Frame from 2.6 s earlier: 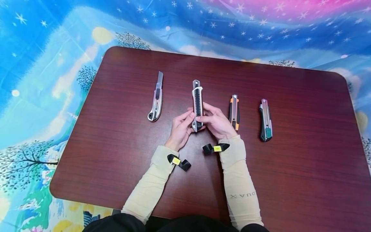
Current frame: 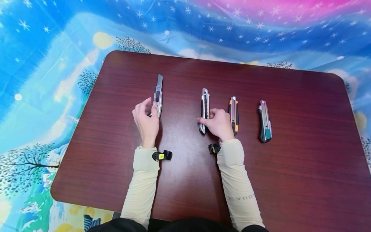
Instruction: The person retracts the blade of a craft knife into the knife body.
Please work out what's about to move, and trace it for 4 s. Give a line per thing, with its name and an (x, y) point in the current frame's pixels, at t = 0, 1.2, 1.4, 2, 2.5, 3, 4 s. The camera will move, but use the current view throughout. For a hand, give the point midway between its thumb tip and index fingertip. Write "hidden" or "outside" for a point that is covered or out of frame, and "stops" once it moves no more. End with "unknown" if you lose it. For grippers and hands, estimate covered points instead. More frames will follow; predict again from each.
silver metal craft knife: (157, 104) (158, 104) (158, 104) (161, 101) (172, 103) (196, 114) (206, 119)
left hand: (155, 102) (159, 110) (160, 110) (162, 107) (177, 110) (201, 123) (212, 129)
right hand: (204, 119) (202, 115) (202, 114) (204, 114) (209, 107) (208, 105) (206, 108)

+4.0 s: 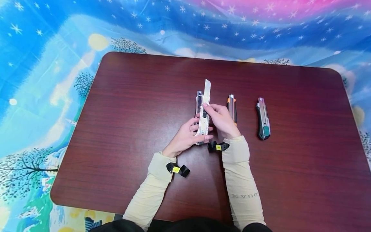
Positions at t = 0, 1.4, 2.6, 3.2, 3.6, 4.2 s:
left hand: (209, 128) (207, 135) stops

